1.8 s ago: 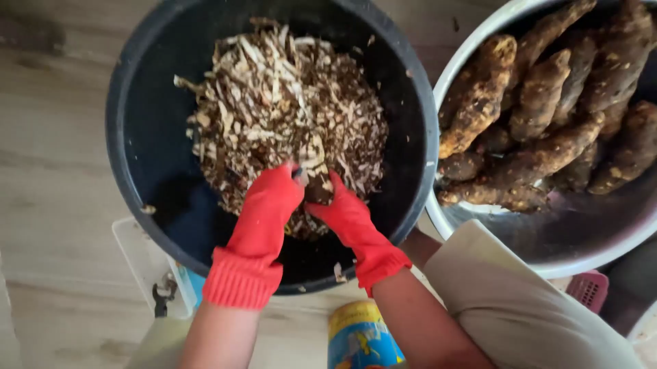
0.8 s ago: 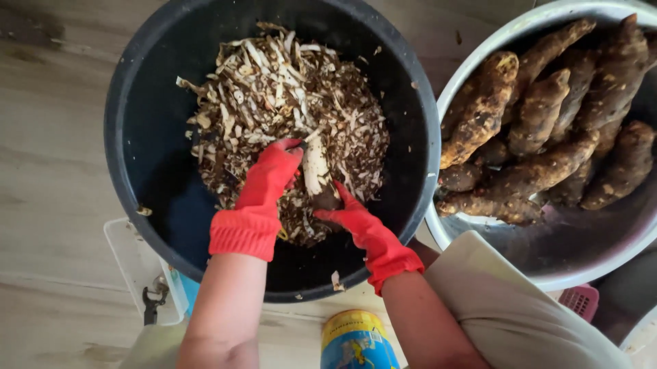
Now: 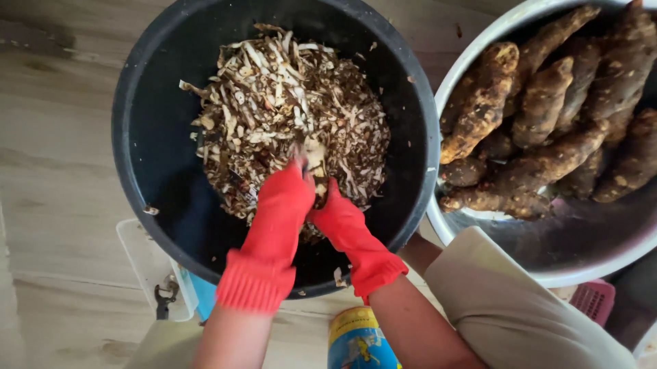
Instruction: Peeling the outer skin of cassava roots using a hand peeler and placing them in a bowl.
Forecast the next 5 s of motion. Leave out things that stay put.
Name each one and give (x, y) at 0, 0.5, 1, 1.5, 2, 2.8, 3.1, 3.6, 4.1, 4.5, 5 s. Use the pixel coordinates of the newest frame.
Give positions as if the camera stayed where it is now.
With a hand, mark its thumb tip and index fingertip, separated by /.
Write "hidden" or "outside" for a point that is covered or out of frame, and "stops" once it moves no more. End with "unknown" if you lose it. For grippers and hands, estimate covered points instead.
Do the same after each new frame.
cassava root: (315, 169) (314, 172) (300, 178) (324, 177) (303, 173) (315, 177) (312, 175) (313, 173) (318, 173) stops
black-handled peeler: (300, 154) (298, 175) (272, 138) (295, 140) (290, 204) (298, 183) (301, 181) (300, 172) (303, 191) (297, 157) (296, 175)
left hand: (309, 173)/(307, 162) (305, 184)/(301, 179) (271, 158)/(272, 155) (302, 157)/(295, 150) (294, 224)/(284, 201) (300, 190)/(300, 183) (304, 191)/(300, 184) (302, 183)/(296, 179) (300, 202)/(298, 190) (297, 169)/(294, 161) (297, 187)/(296, 180)
right hand: (305, 208)/(331, 179) (298, 211)/(331, 179) (293, 238)/(297, 182) (342, 180)/(341, 179) (292, 208)/(313, 182) (309, 205)/(329, 186) (304, 207)/(327, 183) (311, 209)/(329, 178) (304, 200)/(329, 182) (302, 199)/(327, 183) (315, 191)/(332, 182)

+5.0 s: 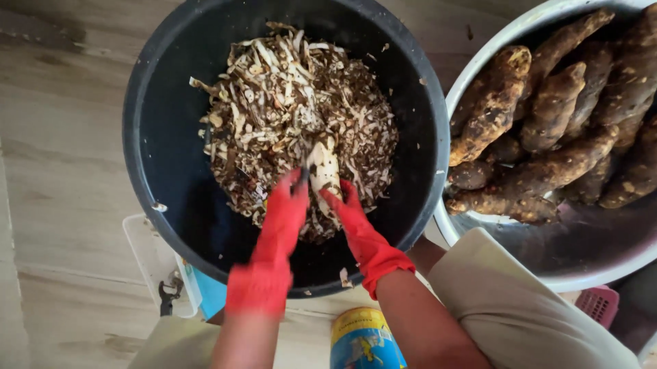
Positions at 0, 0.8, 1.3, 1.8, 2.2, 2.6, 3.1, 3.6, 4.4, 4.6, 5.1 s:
cassava root: (324, 174) (328, 173) (329, 172) (330, 179) (329, 176) (327, 174) (329, 178) (335, 176) (335, 177) (335, 179) (338, 183)
black-handled peeler: (304, 173) (308, 158) (319, 201) (315, 183) (312, 160) (311, 154) (311, 139) (309, 156) (316, 145) (317, 176) (324, 179)
left hand: (304, 185)/(303, 178) (304, 172)/(303, 166) (316, 217)/(312, 199) (313, 190)/(312, 181) (310, 167)/(309, 160) (320, 172)/(315, 161) (308, 152)/(303, 147) (312, 167)/(309, 165) (317, 161)/(313, 154) (318, 178)/(315, 170) (323, 180)/(320, 172)
right hand: (321, 190)/(337, 182) (312, 196)/(336, 182) (329, 184)/(338, 189) (329, 186)/(348, 189) (324, 186)/(345, 186) (321, 188)/(341, 186) (328, 185)/(343, 186) (322, 184)/(335, 188) (326, 184)/(338, 188) (335, 183)/(343, 189) (337, 179)/(340, 188)

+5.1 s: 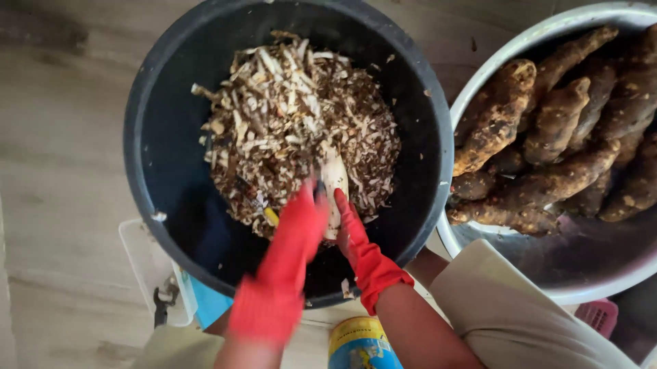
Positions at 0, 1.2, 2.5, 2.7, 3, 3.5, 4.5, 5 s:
black-handled peeler: (319, 184) (319, 181) (307, 173) (317, 191) (308, 168) (306, 162) (306, 145) (311, 165)
left hand: (318, 186)/(315, 177) (320, 191)/(318, 180) (306, 181)/(306, 171) (317, 198)/(316, 189) (312, 177)/(310, 169) (313, 168)/(307, 159) (300, 153)/(296, 148) (317, 173)/(313, 163)
right hand: (332, 185)/(335, 192) (337, 185)/(320, 187) (345, 180)/(328, 191) (329, 174)/(315, 185) (338, 182)/(328, 193) (357, 174)/(337, 184) (346, 181)/(338, 186) (336, 190)/(332, 204)

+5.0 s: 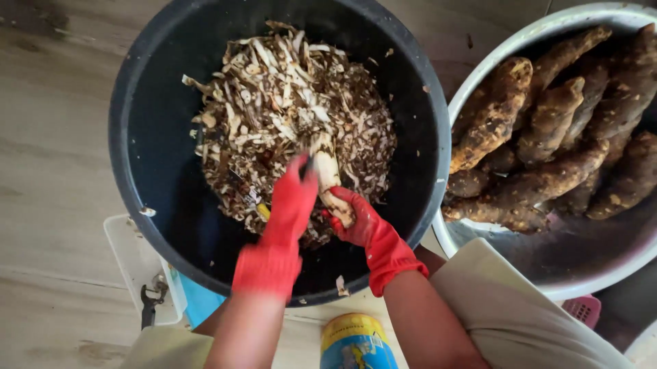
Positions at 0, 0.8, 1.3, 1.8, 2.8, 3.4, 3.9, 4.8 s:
cassava root: (330, 180) (327, 179) (322, 173) (319, 166) (323, 173) (346, 152) (356, 115) (360, 141)
black-handled peeler: (308, 163) (301, 144) (309, 146) (310, 171) (303, 169) (322, 179) (263, 203) (323, 227)
pointed metal peeler with yellow end: (254, 201) (254, 201) (254, 201) (254, 201) (254, 201) (254, 201) (254, 201) (275, 210)
left hand: (315, 170)/(310, 161) (296, 157)/(297, 153) (314, 164)/(313, 150) (307, 181)/(309, 169) (313, 178)/(311, 166) (321, 195)/(320, 175) (270, 221)/(261, 205) (282, 200)/(271, 201)
right hand: (333, 188)/(328, 202) (333, 189)/(331, 201) (317, 189)/(326, 198) (312, 186)/(323, 191) (324, 185)/(335, 192) (307, 179)/(308, 169) (364, 147)/(389, 128) (340, 190)/(327, 167)

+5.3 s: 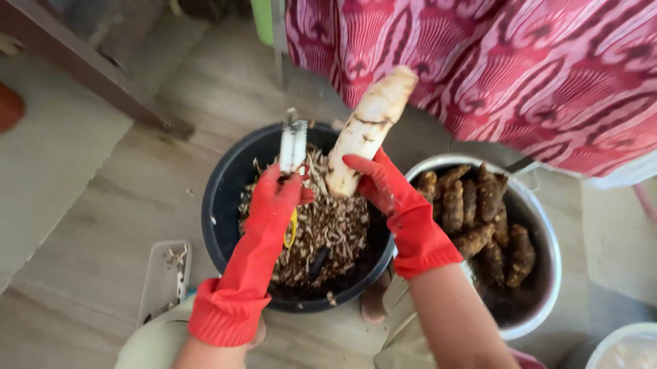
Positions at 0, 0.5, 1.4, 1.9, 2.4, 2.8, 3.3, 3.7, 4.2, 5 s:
cassava root: (370, 129) (329, 153) (313, 157) (316, 149) (315, 160) (320, 162) (320, 164) (320, 162) (321, 167) (327, 169)
pointed metal peeler with yellow end: (293, 149) (313, 137) (273, 112) (304, 148) (297, 122) (301, 137) (312, 158) (303, 127) (307, 149) (305, 147)
left hand: (297, 174)/(295, 167) (306, 158)/(297, 144) (269, 126)/(265, 127) (297, 146)/(297, 150) (295, 139)/(282, 133) (321, 160)/(287, 137) (318, 157)/(310, 164) (306, 144)/(288, 132) (317, 157)/(299, 153) (318, 159)/(292, 143)
right hand: (337, 167)/(347, 137) (316, 187)/(328, 140) (285, 190)/(316, 132) (298, 185)/(325, 128) (289, 191)/(318, 139) (293, 190)/(321, 143) (301, 188)/(326, 145) (307, 186)/(320, 146) (315, 188)/(321, 156) (335, 175)/(313, 182)

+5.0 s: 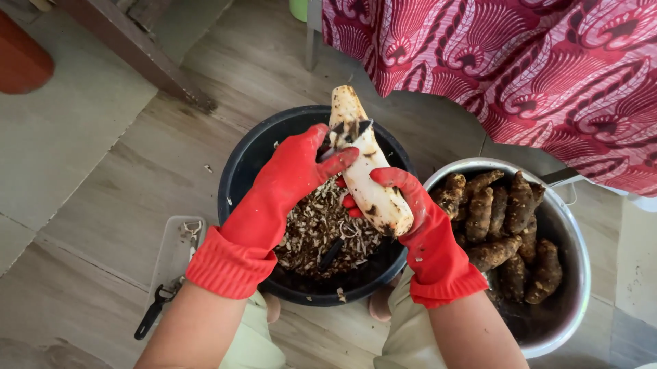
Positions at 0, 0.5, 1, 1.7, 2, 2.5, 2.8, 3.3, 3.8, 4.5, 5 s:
cassava root: (365, 164) (365, 161) (379, 138) (390, 134) (384, 131) (391, 130) (399, 126) (404, 128) (406, 135) (382, 141) (378, 147)
pointed metal peeler with yellow end: (344, 136) (332, 126) (367, 155) (374, 169) (371, 146) (378, 164) (380, 165) (373, 159) (371, 166) (355, 162) (368, 167)
left hand: (359, 153)/(330, 130) (352, 148)/(319, 119) (365, 162)/(353, 154) (368, 173)/(364, 173) (363, 150)/(354, 153) (380, 168)/(371, 179) (384, 173)/(371, 171) (391, 186)/(366, 158) (387, 182)/(363, 168) (376, 176)/(349, 154) (388, 189)/(359, 151)
right hand: (374, 172)/(347, 176) (386, 154)/(342, 176) (393, 132)/(368, 143) (398, 137)/(379, 135) (405, 126)/(372, 132) (408, 124)/(367, 129) (411, 121)/(374, 128) (413, 123)/(376, 130) (415, 127)/(385, 134) (394, 126)/(367, 130) (380, 131)/(353, 144)

